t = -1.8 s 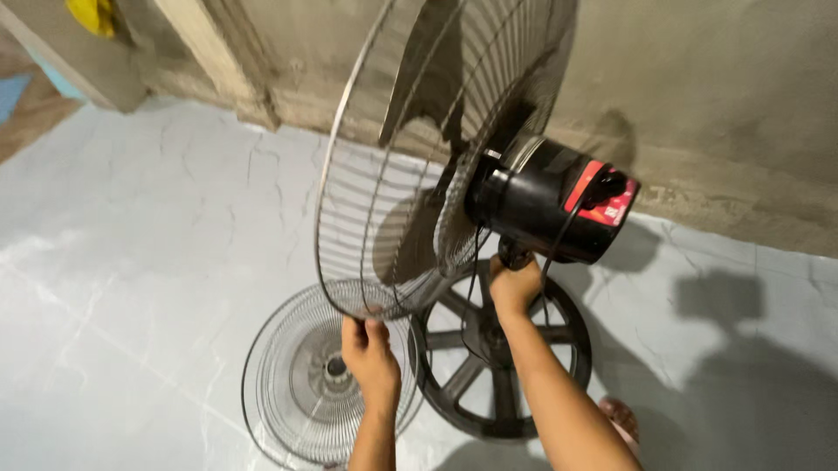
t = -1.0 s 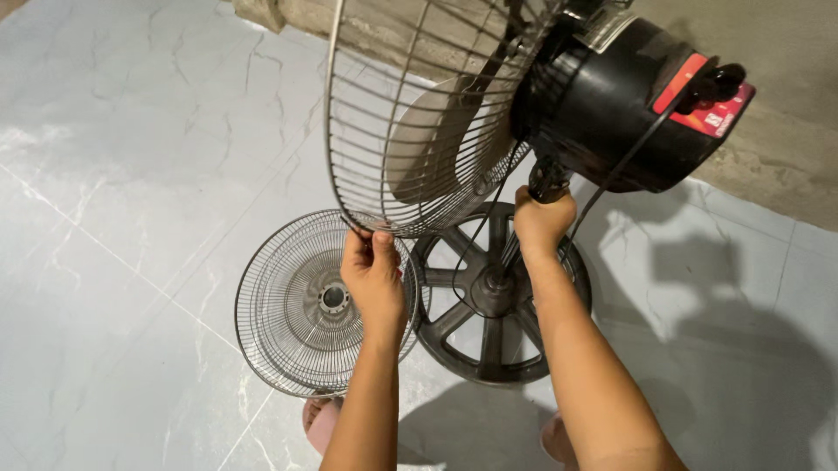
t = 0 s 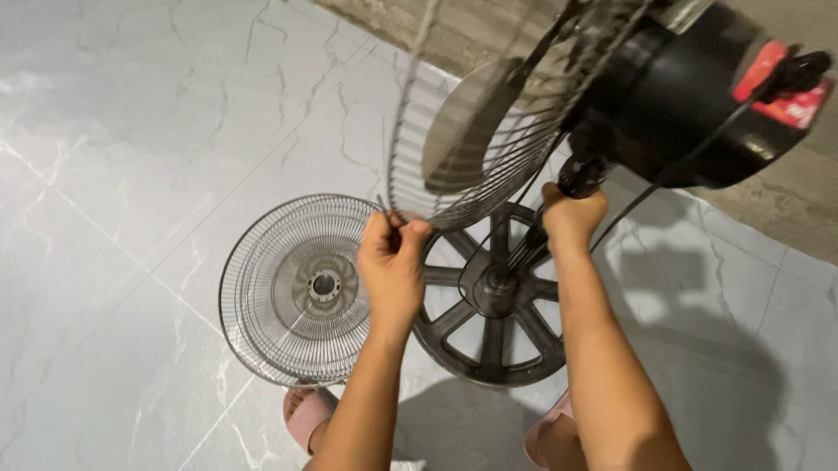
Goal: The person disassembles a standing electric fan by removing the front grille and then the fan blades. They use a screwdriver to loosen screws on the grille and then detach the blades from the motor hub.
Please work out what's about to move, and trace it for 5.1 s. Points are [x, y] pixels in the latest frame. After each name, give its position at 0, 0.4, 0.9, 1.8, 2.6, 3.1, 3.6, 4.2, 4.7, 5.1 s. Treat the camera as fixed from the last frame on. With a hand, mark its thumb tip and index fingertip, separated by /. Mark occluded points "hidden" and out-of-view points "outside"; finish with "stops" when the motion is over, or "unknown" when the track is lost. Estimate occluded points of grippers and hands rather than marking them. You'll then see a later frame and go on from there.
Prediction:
black standing fan with rear grille: [563, 124] [642, 120] [679, 120] [643, 119] [675, 111] [675, 111] [675, 111] [675, 111] [675, 111] [670, 76]
silver three-blade fan propeller: [511, 85] [511, 85] [511, 85] [511, 85] [511, 85] [511, 85] [638, 122] [632, 119] stops
red-handled screwdriver: [390, 225] hidden hidden [394, 268] [512, 242] [594, 223] [646, 202] [635, 191] [641, 195] [706, 191]
left hand: [423, 219]/[409, 235] [415, 238]/[417, 240] [416, 259]/[416, 251] [392, 268]/[414, 253] [515, 260]/[523, 249] [589, 174]/[584, 151] [602, 122]/[594, 110] [619, 122]/[614, 93] [620, 117]/[615, 90] [627, 120]/[626, 93]
right hand: [547, 186]/[558, 185] [554, 187]/[563, 179] [556, 191]/[572, 180] [608, 186]/[609, 181] [632, 287]/[629, 276] [586, 232]/[572, 228] [639, 222]/[624, 214] [627, 209]/[616, 199] [629, 220]/[619, 215] [680, 176]/[691, 194]

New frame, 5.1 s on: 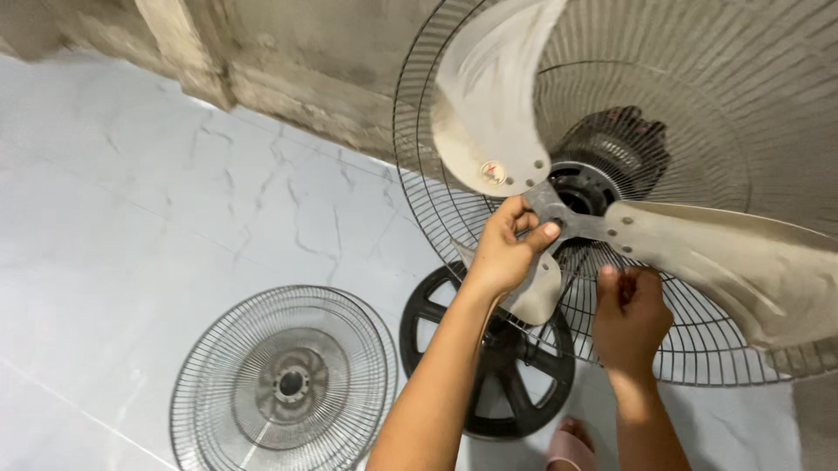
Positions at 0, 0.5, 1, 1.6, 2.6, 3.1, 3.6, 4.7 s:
black standing fan with rear grille: [579, 196] [569, 204] [574, 202] [571, 240] [571, 240] [571, 240] [562, 241] [560, 237]
silver three-blade fan propeller: [558, 224] [558, 231] [561, 229] [576, 239] [576, 239] [576, 239] [554, 231] [541, 231]
red-handled screwdriver: [625, 280] hidden hidden hidden [650, 404] [603, 352] [651, 419] [679, 367]
left hand: [556, 230]/[551, 210] [553, 235]/[549, 212] [556, 236]/[553, 210] [710, 336]/[678, 222] [554, 274]/[525, 234] [601, 296]/[529, 257] [568, 249]/[545, 252] [548, 255]/[536, 258]
right hand: [603, 269]/[615, 282] [592, 231]/[599, 223] [583, 243]/[584, 241] [581, 331]/[579, 311] [664, 400]/[624, 393] [594, 373]/[591, 347] [673, 450]/[660, 397] [674, 362]/[684, 347]

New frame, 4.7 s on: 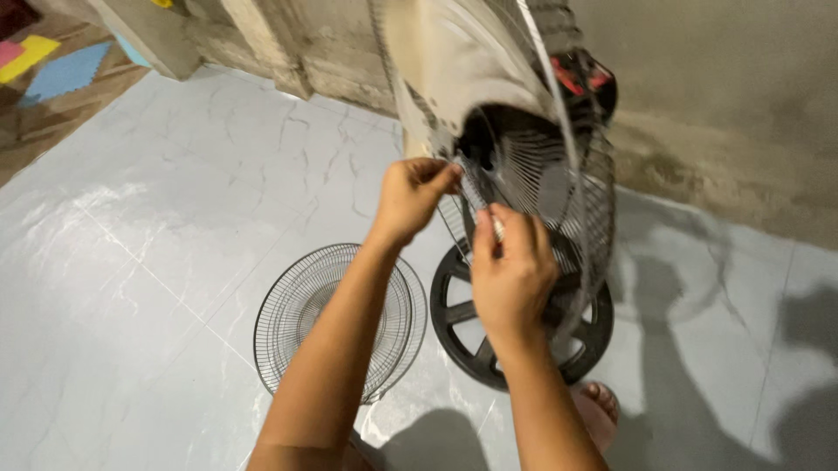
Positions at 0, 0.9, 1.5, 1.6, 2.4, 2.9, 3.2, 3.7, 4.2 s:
red-handled screwdriver: [492, 220] [499, 178] [494, 167] [498, 165] [499, 158] [494, 159] [493, 167] [509, 180] [499, 175]
right hand: [485, 215]/[497, 206] [499, 176]/[511, 174] [517, 157]/[522, 157] [524, 156]/[518, 165] [525, 143]/[525, 178] [508, 148]/[518, 179] [506, 164]/[517, 187] [510, 184]/[515, 204] [519, 194]/[523, 187]

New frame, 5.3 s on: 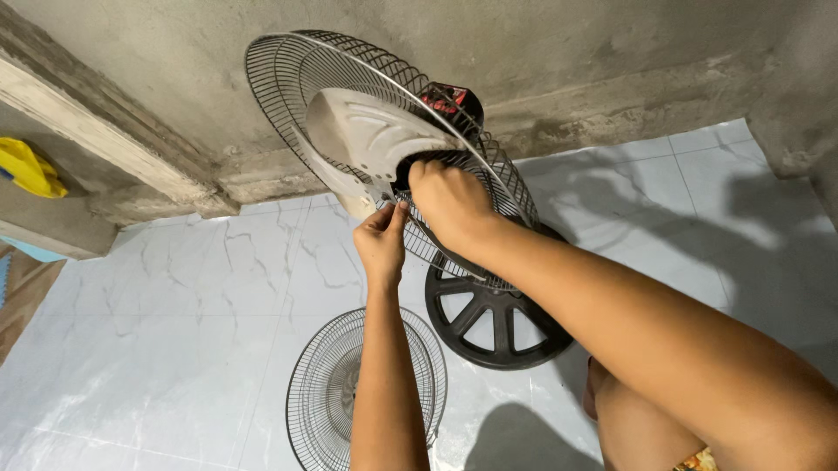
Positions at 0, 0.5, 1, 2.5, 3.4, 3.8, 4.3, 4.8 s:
right hand: [433, 191]/[432, 182] [438, 202]/[438, 197] [425, 198]/[436, 187] [419, 196]/[426, 181] [434, 197]/[438, 186] [416, 195]/[424, 180] [424, 203]/[434, 195] [427, 193]/[437, 182]

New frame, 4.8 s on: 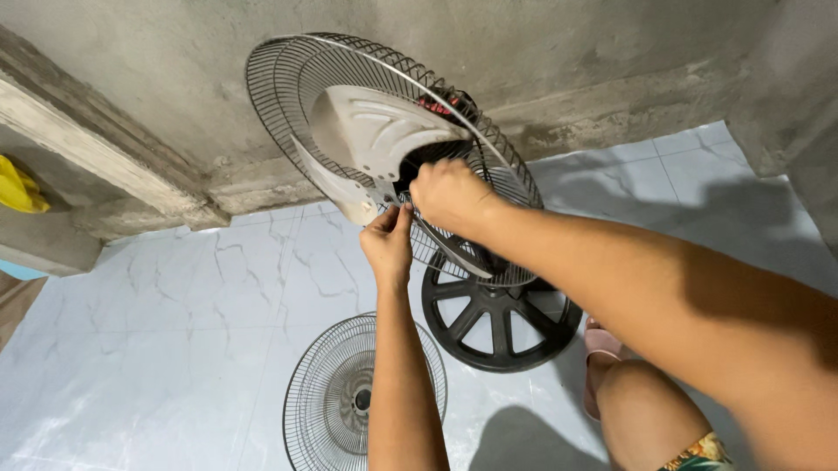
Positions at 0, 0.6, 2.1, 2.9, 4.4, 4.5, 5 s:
left hand: [408, 207]/[402, 209] [408, 208]/[398, 208] [404, 211]/[395, 209] [398, 213]/[364, 210] [385, 205]/[384, 191] stops
right hand: [427, 198]/[437, 187] [440, 204]/[442, 195] [426, 205]/[434, 196] [432, 201]/[431, 189] [417, 178]/[417, 174] stops

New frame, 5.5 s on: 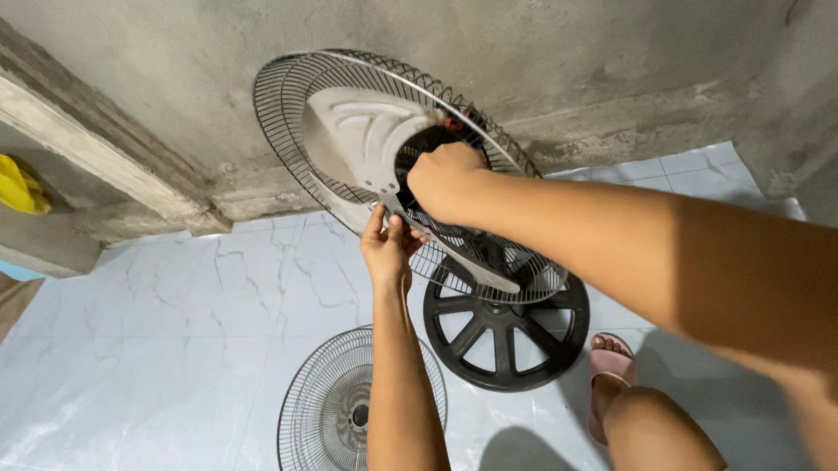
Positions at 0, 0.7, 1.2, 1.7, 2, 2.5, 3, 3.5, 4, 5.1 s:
red-handled screwdriver: hidden hidden [430, 181] hidden hidden hidden hidden hidden hidden [440, 209]
left hand: [395, 216]/[383, 202] [398, 214]/[388, 198] [401, 212]/[392, 195] [402, 213]/[392, 196] [403, 213]/[395, 196] [402, 213]/[394, 197] [399, 213]/[391, 197] [401, 215]/[393, 195] stops
right hand: [442, 198]/[443, 194] [453, 205]/[449, 194] [464, 209]/[466, 203] [458, 215]/[457, 204] [460, 211]/[459, 205] [438, 199]/[441, 185] [448, 205]/[445, 194] [461, 211]/[462, 207] [445, 193]/[449, 180] [480, 226]/[481, 223]

